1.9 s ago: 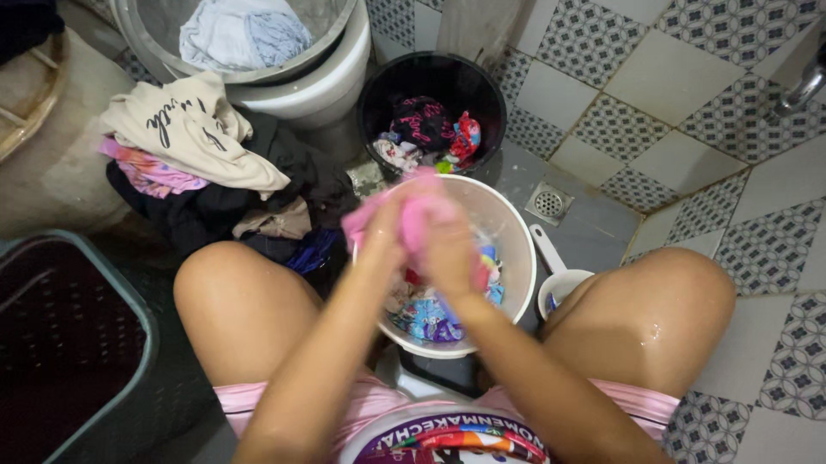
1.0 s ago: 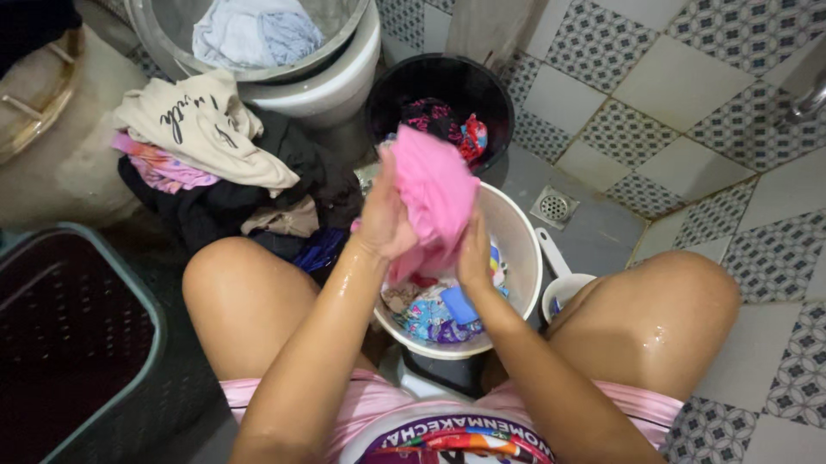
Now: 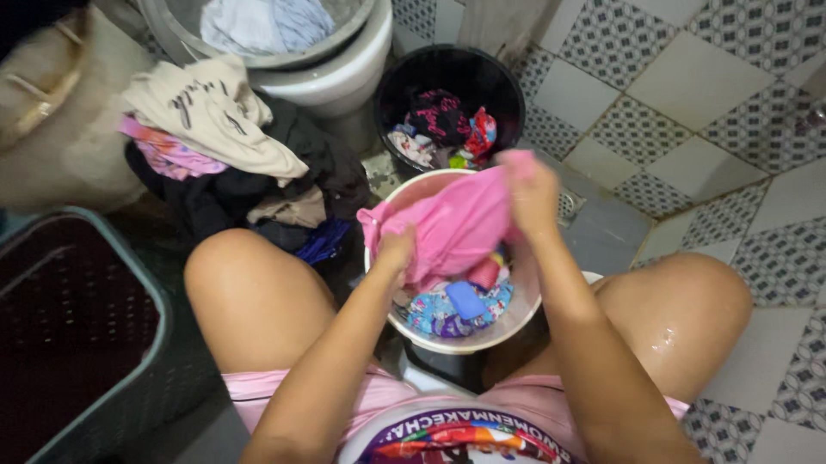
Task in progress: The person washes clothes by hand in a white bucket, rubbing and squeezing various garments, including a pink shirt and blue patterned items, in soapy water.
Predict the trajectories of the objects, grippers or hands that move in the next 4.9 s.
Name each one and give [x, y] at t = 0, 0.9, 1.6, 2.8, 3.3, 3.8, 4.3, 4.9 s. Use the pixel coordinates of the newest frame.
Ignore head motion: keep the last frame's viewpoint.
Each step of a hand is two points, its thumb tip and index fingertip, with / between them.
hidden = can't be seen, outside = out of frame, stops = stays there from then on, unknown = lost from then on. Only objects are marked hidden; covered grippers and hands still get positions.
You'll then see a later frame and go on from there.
pink shirt: [449, 222] [438, 242] [449, 209] [456, 235] [457, 239] outside [339, 2] [339, 2]
left hand: [411, 222]/[414, 237] [465, 268]/[442, 226] [460, 196]/[454, 177] [482, 222]/[494, 227] [442, 206]/[459, 210] [318, 36]/[313, 31] [365, 69]/[364, 57] [427, 289]/[427, 278]
right hand: [506, 168]/[502, 175] [445, 220]/[446, 213] [505, 195]/[469, 200] [479, 209]/[461, 192] [474, 220]/[458, 215] [407, 6]/outside [370, 73]/[360, 67] [463, 315]/[452, 277]

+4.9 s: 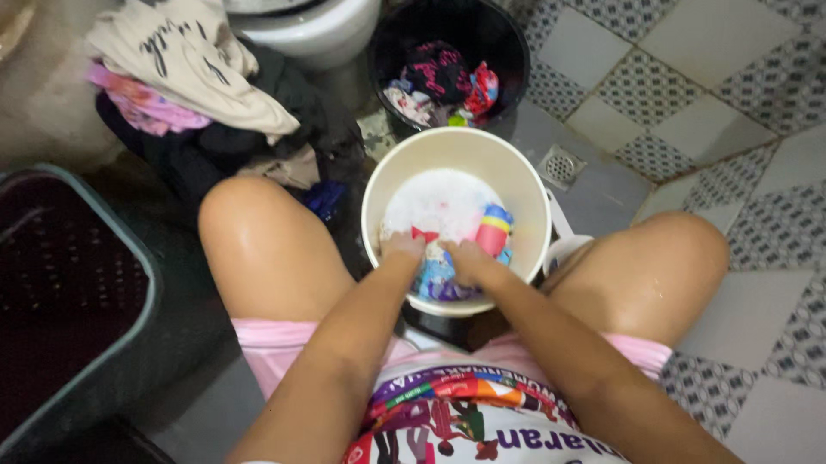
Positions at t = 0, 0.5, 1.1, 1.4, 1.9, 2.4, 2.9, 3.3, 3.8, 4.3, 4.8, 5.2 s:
light blue patterned garment: [441, 268] [456, 270] [455, 197] [440, 168] [426, 181] [435, 194] [421, 182] [449, 205] [453, 221] [434, 219] [438, 224] [409, 204]
blue soap bar: [465, 256] [469, 245] [518, 184] [512, 209] [484, 212] [458, 216] [432, 219] hidden hidden hidden [448, 288] [448, 288]
left hand: [418, 253]/[418, 243] [426, 253]/[427, 243] [418, 154]/[418, 149] [383, 173]/[400, 119] [436, 223]/[434, 196] [434, 222]/[435, 213] [444, 185]/[449, 179] [470, 200]/[482, 200] [468, 202]/[481, 205] [456, 187]/[473, 192] [453, 194]/[471, 204] [413, 169]/[443, 183]
right hand: [453, 278]/[443, 241] [461, 254]/[460, 249] [483, 191]/[491, 184] [481, 168]/[485, 170] [445, 197]/[455, 194] [446, 200]/[451, 205] [431, 226]/[429, 219] [462, 198]/[452, 201] [470, 191]/[454, 190] [454, 199]/[443, 192] [468, 177]/[438, 192] [463, 184]/[459, 186]

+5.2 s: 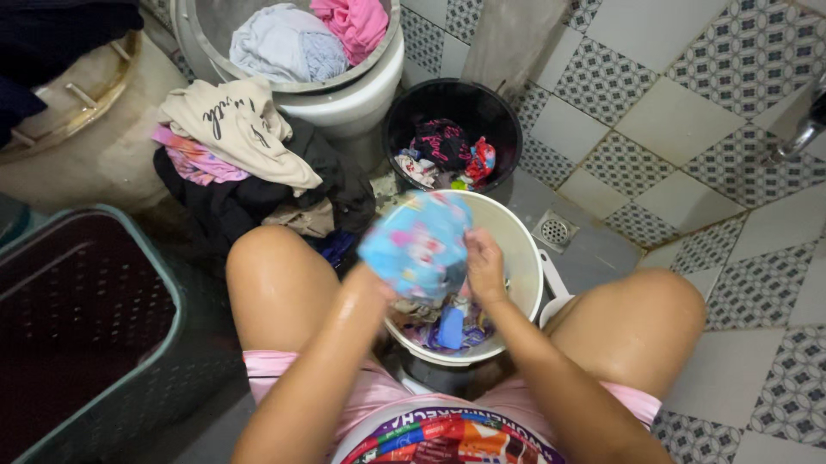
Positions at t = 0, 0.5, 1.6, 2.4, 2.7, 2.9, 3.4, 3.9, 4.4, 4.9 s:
light blue patterned garment: [418, 245] [432, 262] [466, 257] [453, 258] [464, 252] [468, 250] [446, 305] [448, 245] [452, 248] [454, 232]
left hand: [422, 215]/[449, 228] [444, 227]/[461, 236] [443, 216]/[455, 216] [457, 216]/[467, 225] [462, 209]/[475, 228] [465, 213]/[474, 231] [448, 222]/[466, 237] [476, 236]/[476, 252] [449, 221]/[462, 224] [434, 199]/[452, 200]
right hand: [467, 229]/[463, 231] [443, 212]/[443, 228] [441, 218]/[438, 229] [453, 195]/[455, 217] [469, 208]/[476, 215] [497, 198]/[489, 200] [445, 205]/[449, 221] [464, 203]/[456, 207] [439, 228]/[458, 213] [508, 190]/[503, 213]

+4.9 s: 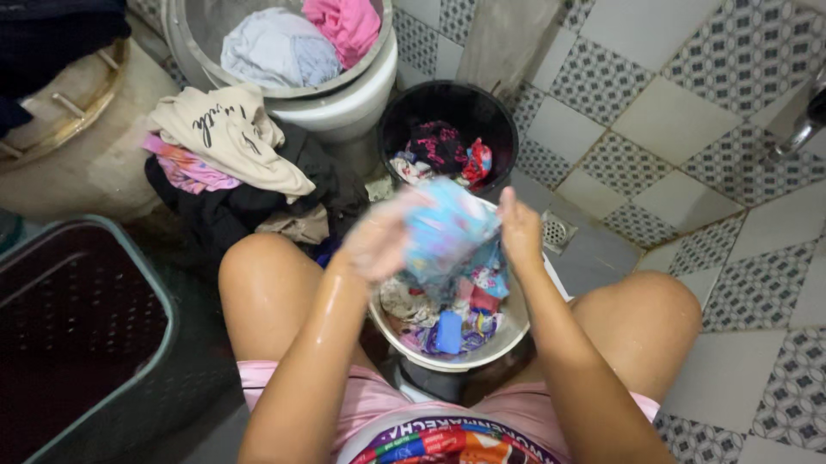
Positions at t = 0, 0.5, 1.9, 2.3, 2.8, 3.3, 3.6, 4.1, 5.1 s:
light blue patterned garment: [448, 235] [437, 258] [458, 247] [463, 266] [453, 289] [446, 268] [448, 280] [464, 279] [453, 257]
left hand: [426, 202]/[445, 202] [395, 187]/[443, 197] [453, 216]/[471, 224] [448, 219]/[453, 249] [449, 234]/[462, 246] [419, 211]/[419, 226] [443, 218]/[460, 229] [488, 263]/[488, 254] [441, 207]/[467, 222]
right hand: [502, 191]/[497, 213] [448, 227]/[444, 219] [448, 226]/[447, 230] [488, 216]/[482, 226] [453, 205]/[453, 215] [462, 240]/[458, 249] [437, 220]/[443, 222] [444, 194]/[449, 210] [467, 205]/[468, 211]

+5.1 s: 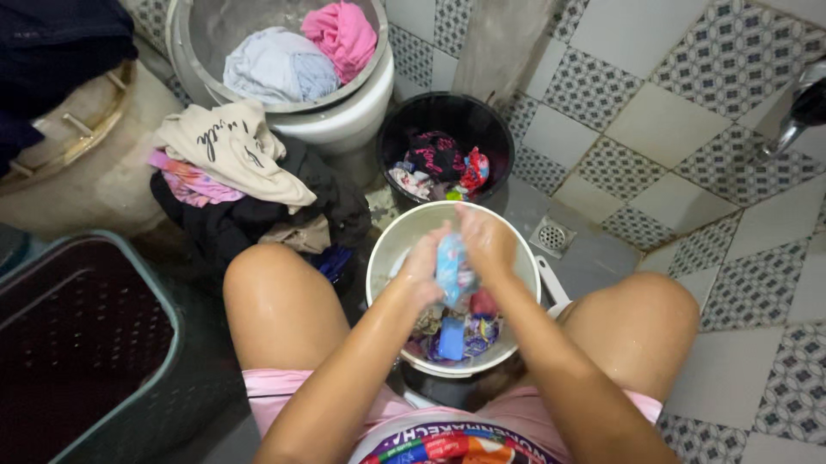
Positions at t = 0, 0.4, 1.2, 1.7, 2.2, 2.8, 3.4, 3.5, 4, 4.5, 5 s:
light blue patterned garment: [452, 266] [431, 228] [412, 270] [411, 286] [450, 256] [453, 267] [438, 254] [434, 248] [415, 262] [454, 269] [412, 235]
left hand: [438, 216]/[464, 230] [435, 254]/[449, 239] [414, 244]/[425, 249] [394, 246]/[420, 265] [369, 221]/[397, 227] [431, 240]/[456, 245] [396, 205]/[430, 221] [376, 200]/[426, 215] [407, 226]/[435, 234] [423, 223]/[445, 235] [341, 198]/[407, 191]
right hand: [464, 214]/[466, 220] [440, 251]/[442, 242] [442, 239]/[438, 240] [423, 245]/[434, 260] [539, 206]/[522, 217] [429, 250]/[436, 247] [498, 200]/[494, 232] [499, 188]/[484, 214] [413, 258]/[407, 254] [475, 206]/[474, 220] [457, 239]/[453, 225]

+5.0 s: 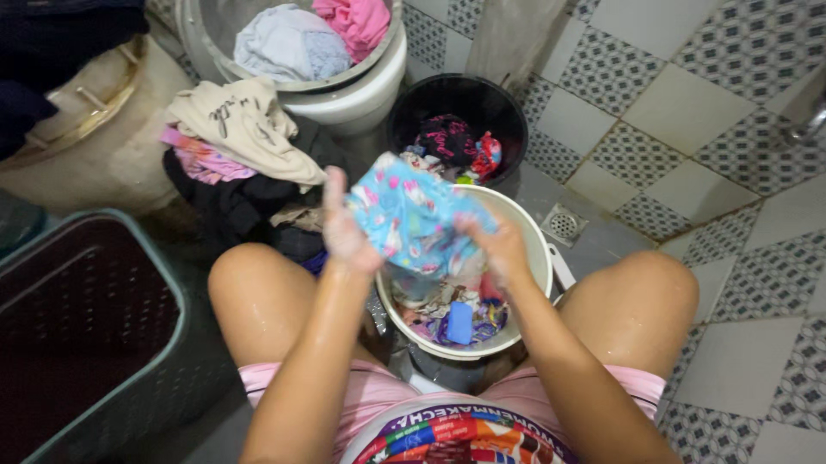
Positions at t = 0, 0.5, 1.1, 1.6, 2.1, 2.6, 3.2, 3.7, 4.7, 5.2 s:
light blue patterned garment: [416, 219] [431, 252] [422, 219] [450, 263] [450, 246] [460, 276] [458, 254] [445, 242] [430, 231] [444, 251]
left hand: [345, 180]/[411, 175] [433, 208]/[458, 213] [353, 177]/[415, 175] [468, 212]/[478, 213] [397, 195]/[445, 202] [443, 224]/[464, 231] [409, 183]/[460, 205] [417, 189]/[459, 197] [380, 173]/[430, 175] [443, 208]/[470, 222]
right hand: [461, 226]/[458, 212] [431, 238]/[441, 237] [460, 234]/[455, 217] [457, 201]/[475, 203] [505, 199]/[486, 213] [434, 226]/[440, 224] [508, 176]/[492, 190] [450, 224]/[450, 223] [459, 231]/[462, 209] [435, 226]/[441, 240]

